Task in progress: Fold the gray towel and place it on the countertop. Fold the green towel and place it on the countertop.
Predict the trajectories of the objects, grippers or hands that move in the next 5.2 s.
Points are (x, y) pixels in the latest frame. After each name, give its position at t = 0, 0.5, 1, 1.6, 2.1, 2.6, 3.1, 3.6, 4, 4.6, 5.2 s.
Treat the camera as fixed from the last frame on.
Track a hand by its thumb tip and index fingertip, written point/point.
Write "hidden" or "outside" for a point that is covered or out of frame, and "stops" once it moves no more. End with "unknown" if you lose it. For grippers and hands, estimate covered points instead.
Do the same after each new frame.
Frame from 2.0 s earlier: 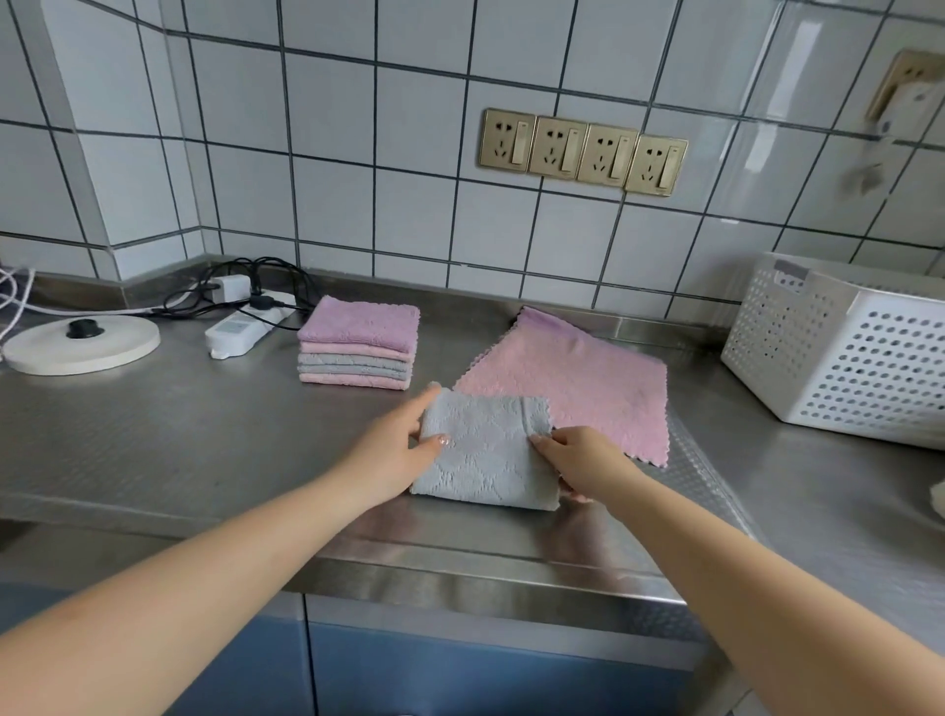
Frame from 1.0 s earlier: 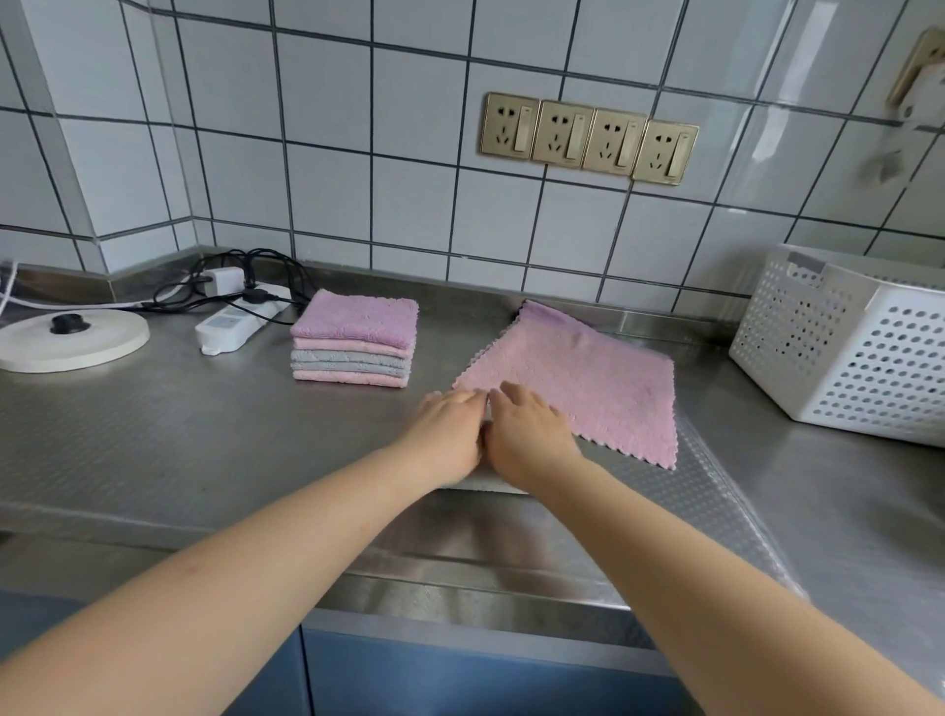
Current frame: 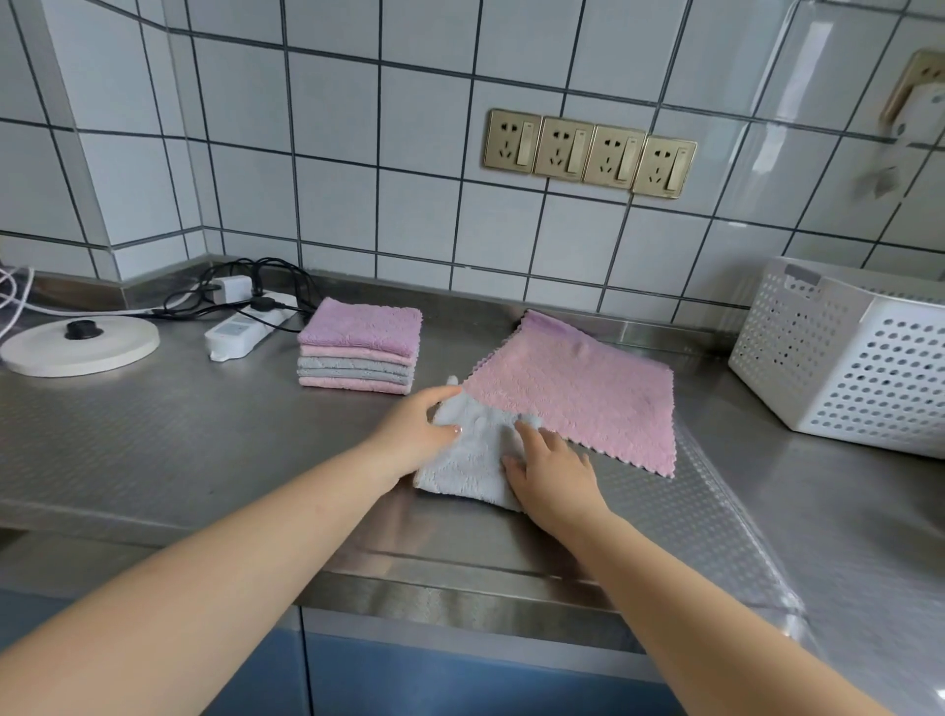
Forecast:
gray towel: (477, 450) (429, 369) (367, 301) (363, 316) (371, 327) (390, 320) (365, 317) stops
green towel with pink reverse: (580, 388) (580, 388) (580, 388) (580, 388) (580, 388) (580, 388) (582, 377) (582, 374) (582, 374) (559, 436) (541, 511)
left hand: (455, 433)/(457, 391) (408, 359)/(414, 315) (339, 290)/(340, 276) (325, 300)/(326, 311) (359, 322)/(348, 306) (375, 303)/(380, 311) (516, 408)/(523, 409) (528, 398)/(519, 393) (501, 371)/(504, 376) (489, 422)/(470, 423) (429, 483)/(449, 461)
right hand: (507, 453)/(518, 418) (453, 379)/(479, 338) (382, 296)/(403, 279) (384, 292)/(402, 282) (377, 321)/(395, 317) (456, 338)/(447, 344) (570, 432)/(579, 427) (599, 395)/(608, 405) (603, 407)/(598, 412) (620, 451)/(642, 468) (652, 481)/(658, 499)

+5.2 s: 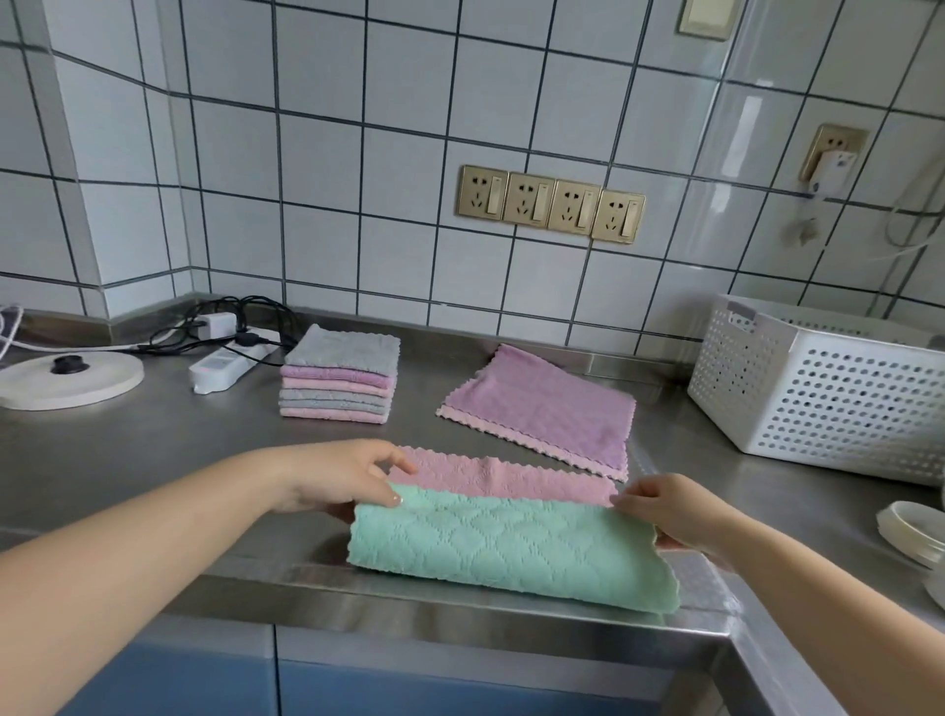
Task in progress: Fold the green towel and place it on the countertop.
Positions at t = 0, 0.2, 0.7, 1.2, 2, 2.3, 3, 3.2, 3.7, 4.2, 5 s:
green towel with pink reverse: (509, 531) (509, 533) (506, 526) (512, 504) (518, 498) (499, 505) (499, 488) (483, 488) (515, 538) (505, 564) (505, 557)
left hand: (401, 502)/(419, 481) (406, 479)/(413, 453) (385, 481)/(394, 465) (400, 442)/(398, 427) (474, 480)/(484, 461) (466, 488)/(462, 448) (536, 563)/(540, 550) (497, 603)/(517, 580) (433, 536)/(454, 538) (429, 558)/(466, 540) (485, 669)/(472, 583)
right hand: (606, 497)/(612, 514) (596, 497)/(597, 502) (601, 503)/(613, 507) (600, 456)/(619, 470) (484, 484)/(481, 457) (497, 500)/(514, 460) (538, 475)/(521, 465) (516, 468)/(496, 471) (557, 498)/(552, 503) (577, 577)/(557, 562) (592, 627)/(564, 614)

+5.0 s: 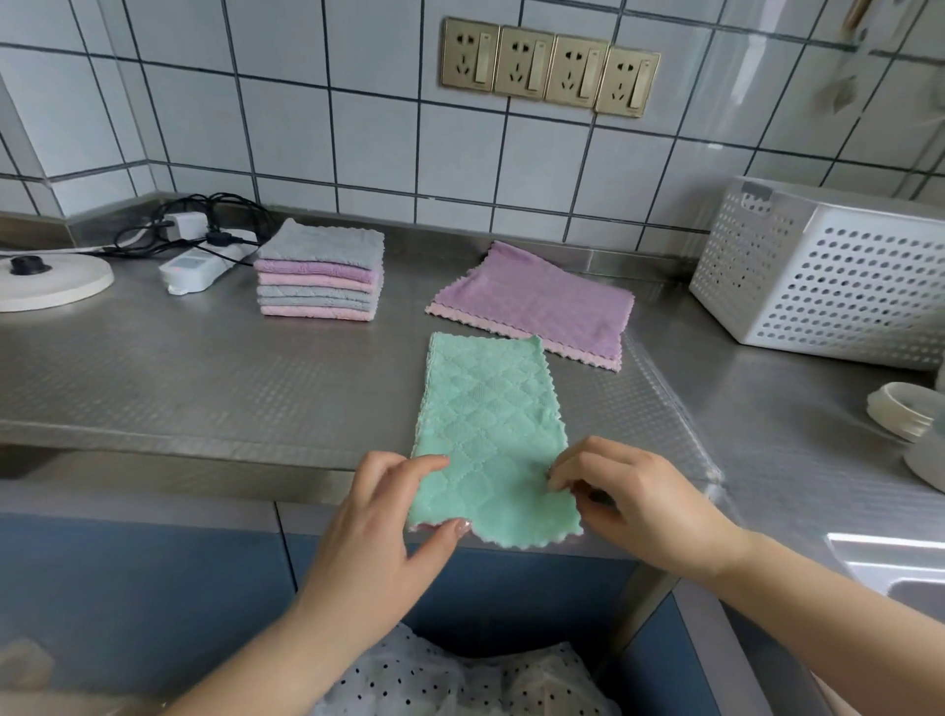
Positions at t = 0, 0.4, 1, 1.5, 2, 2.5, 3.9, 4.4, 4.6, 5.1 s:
green towel with pink reverse: (492, 435) (494, 434) (495, 437) (492, 442) (485, 440) (479, 446) (484, 444) (493, 451) (503, 415) (504, 393)
left hand: (469, 530)/(458, 458) (445, 533)/(423, 465) (432, 518)/(458, 476) (431, 525)/(454, 487) (420, 519)/(442, 488) (420, 521)/(441, 496) (449, 556)/(442, 499) (447, 532)/(477, 491) (463, 415)/(487, 389) (456, 371)/(468, 350)
right hand: (577, 495)/(550, 486) (583, 480)/(560, 466) (586, 508)/(567, 497) (577, 530)/(549, 493) (579, 506)/(542, 473) (554, 509)/(531, 474) (578, 505)/(584, 507) (585, 505)/(579, 489) (572, 406)/(580, 395) (549, 349)/(535, 349)

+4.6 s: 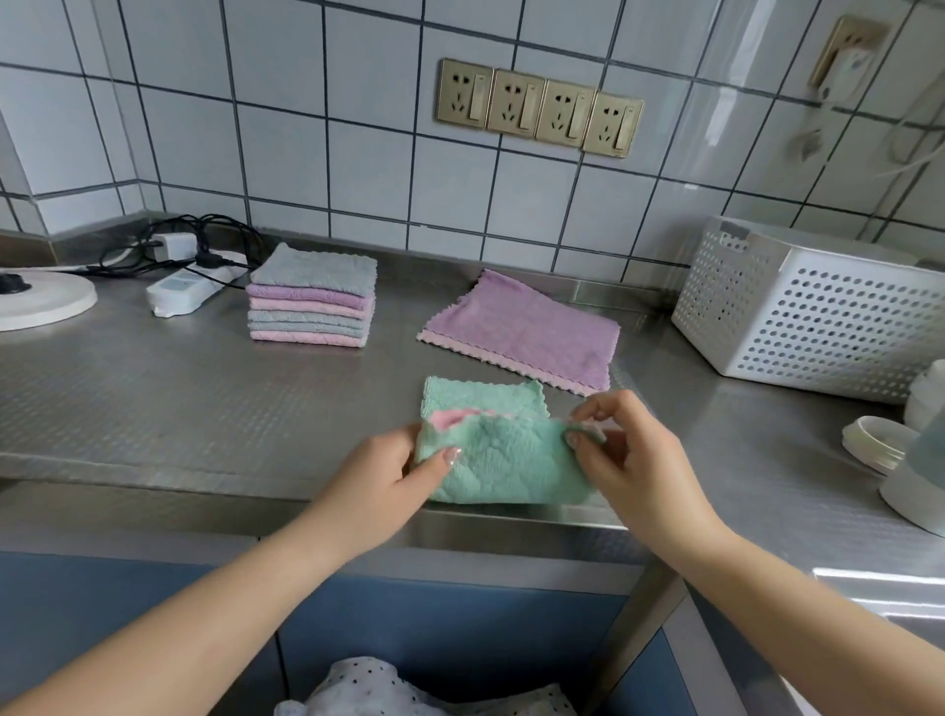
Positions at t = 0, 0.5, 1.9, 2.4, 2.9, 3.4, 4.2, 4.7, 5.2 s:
green towel with pink reverse: (499, 447) (496, 421) (485, 422) (484, 420) (385, 302) (322, 247) (335, 277) (323, 280) (349, 263)
left hand: (459, 447)/(484, 422) (449, 400)/(460, 379) (459, 402)/(440, 366) (438, 391)/(456, 353) (349, 284)/(364, 264) (293, 225)/(289, 207) (308, 242)/(316, 253) (316, 271)/(296, 252) (341, 248)/(341, 236)
right hand: (566, 439)/(575, 429) (539, 378)/(526, 379) (510, 411)/(528, 383) (522, 397)/(528, 354) (422, 286)/(410, 265) (348, 239)/(356, 235) (331, 235)/(326, 226) (325, 269)/(350, 259) (415, 291)/(427, 281)

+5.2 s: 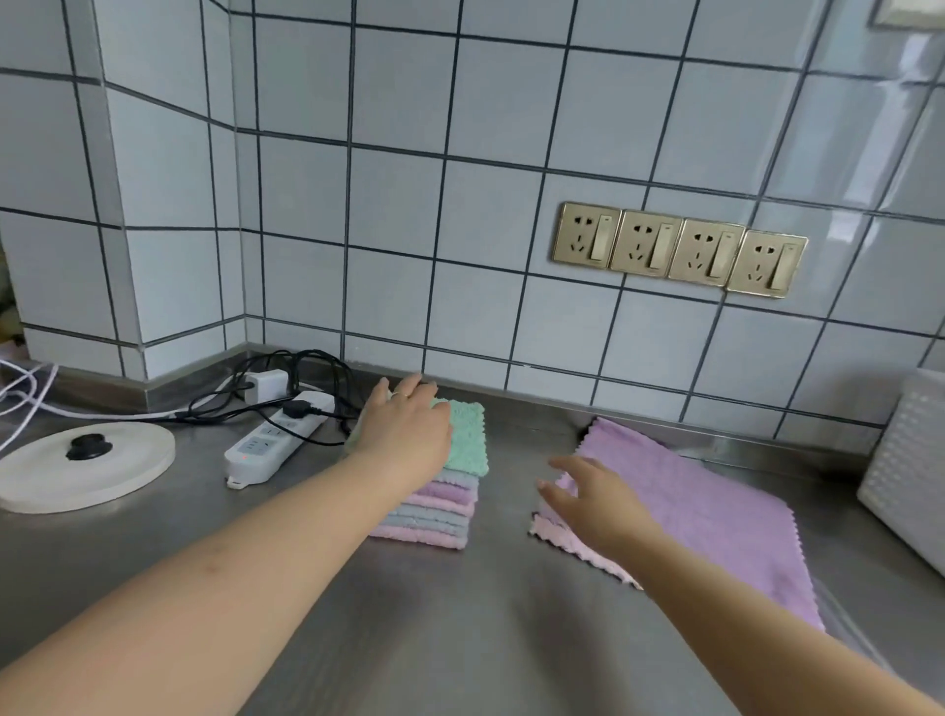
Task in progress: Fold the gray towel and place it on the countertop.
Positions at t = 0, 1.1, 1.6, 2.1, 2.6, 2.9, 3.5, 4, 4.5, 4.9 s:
green towel with pink reverse: (455, 435) (420, 430) stops
gray towel with purple reverse: (701, 517) (702, 513) (689, 460) (734, 520) outside outside outside (670, 707) stops
left hand: (448, 418)/(446, 398) (584, 532)/(601, 526) (599, 419)/(610, 422) (598, 445)/(622, 446) outside outside (527, 614)/(508, 547) (525, 580)/(507, 522) (646, 661)/(648, 619) (654, 694)/(620, 605)
right hand: (537, 478)/(547, 456) (759, 587)/(743, 582) (792, 468)/(774, 465) (896, 554)/(887, 537) outside outside (825, 679)/outside (817, 657)/(877, 710) (702, 661)/(684, 601) (689, 700)/(698, 630)

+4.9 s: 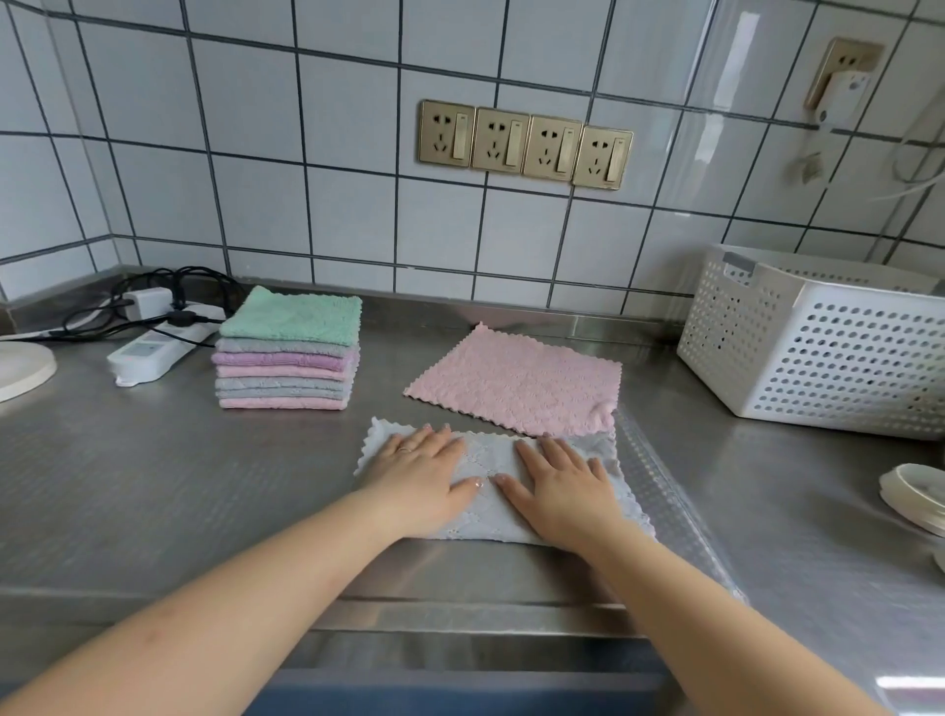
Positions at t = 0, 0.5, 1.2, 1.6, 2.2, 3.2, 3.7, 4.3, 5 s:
gray towel with purple reverse: (490, 484) (507, 486) (445, 468) (478, 544) (458, 578) (461, 491) stops
left hand: (475, 472)/(462, 427) (453, 466)/(436, 425) (465, 573)/(480, 562) (387, 540)/(395, 554) (343, 635)/(411, 552) (406, 478)/(414, 448) (418, 472)/(420, 448) (446, 471)/(454, 435) (438, 471)/(427, 436)
right hand: (499, 471)/(519, 435) (551, 472)/(576, 439) (496, 444)/(474, 445) (507, 480)/(502, 480) (547, 601)/(503, 557) (507, 466)/(536, 489) (520, 467)/(539, 483) (464, 477)/(457, 453) (492, 483)/(511, 450)

